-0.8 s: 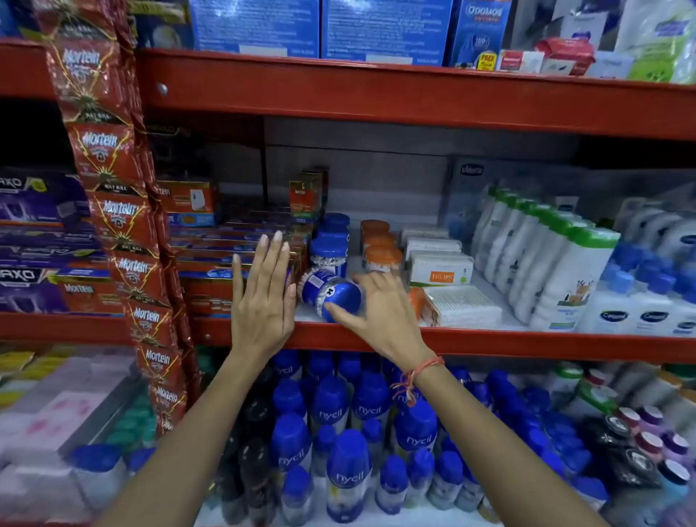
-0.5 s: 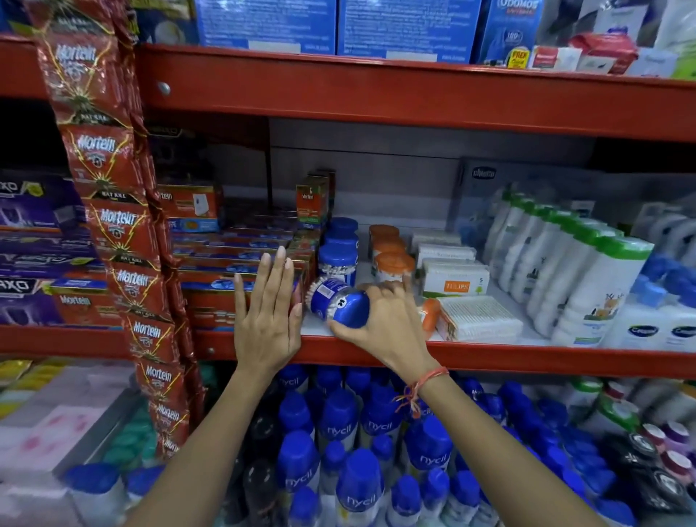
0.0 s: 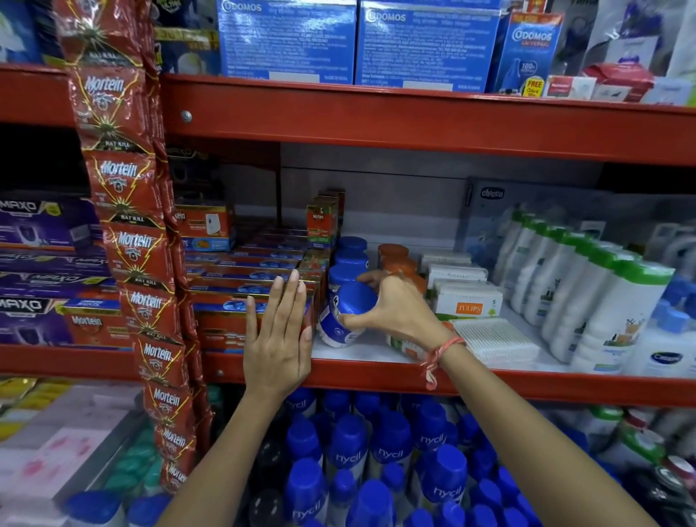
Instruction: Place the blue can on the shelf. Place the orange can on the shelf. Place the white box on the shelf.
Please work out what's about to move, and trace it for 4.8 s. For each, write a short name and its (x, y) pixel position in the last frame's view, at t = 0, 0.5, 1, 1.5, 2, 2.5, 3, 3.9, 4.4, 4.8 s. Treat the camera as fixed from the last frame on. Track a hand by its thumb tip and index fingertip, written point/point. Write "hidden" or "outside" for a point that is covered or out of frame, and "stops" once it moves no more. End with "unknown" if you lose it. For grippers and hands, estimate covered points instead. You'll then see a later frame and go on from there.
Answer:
orange-lidded Tulips can: (408, 343) (408, 343) (417, 340) (415, 328) (409, 324) stops
white Tulips cotton swab box: (493, 343) (493, 343) (493, 343) (493, 343) (493, 343) (493, 343) (479, 347) (481, 333) (472, 337) (472, 337)
right hand: (340, 318)/(360, 281) (333, 322)/(343, 283) (411, 343)/(423, 307) (422, 343)/(420, 299) (407, 326)/(396, 284) (425, 299)/(453, 288) (463, 370)/(481, 359) (440, 321)/(517, 302) (367, 321)/(325, 287) (350, 314)/(331, 286)

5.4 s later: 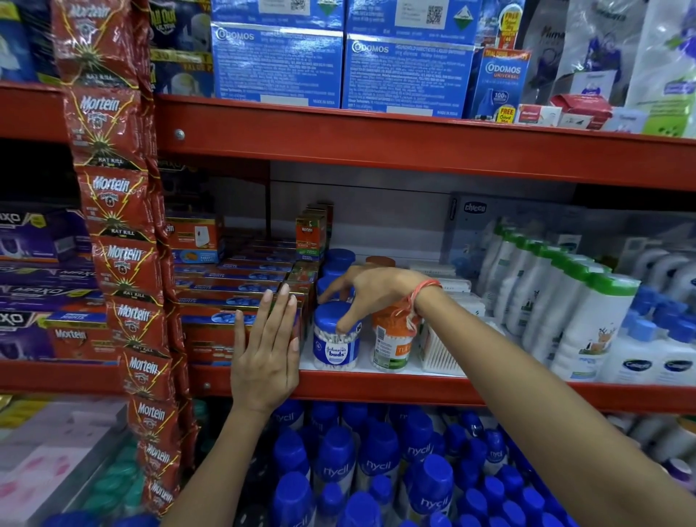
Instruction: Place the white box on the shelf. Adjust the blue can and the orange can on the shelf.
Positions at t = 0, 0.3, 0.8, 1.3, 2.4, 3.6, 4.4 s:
white Tulips cotton swab box: (447, 349) (447, 349) (447, 349) (447, 349) (447, 349) (490, 337) (483, 353)
left hand: (292, 332)/(284, 293) (292, 332)/(284, 293) (287, 327)/(278, 289) (290, 332)/(283, 294) (376, 346)/(376, 303) (457, 340)/(465, 363) (435, 359)/(435, 352)
right hand: (335, 328)/(318, 301) (332, 330)/(315, 304) (392, 302)/(377, 276) (392, 331)/(389, 300) (469, 283)/(482, 294) (516, 363)/(513, 318) (490, 367)/(510, 332)

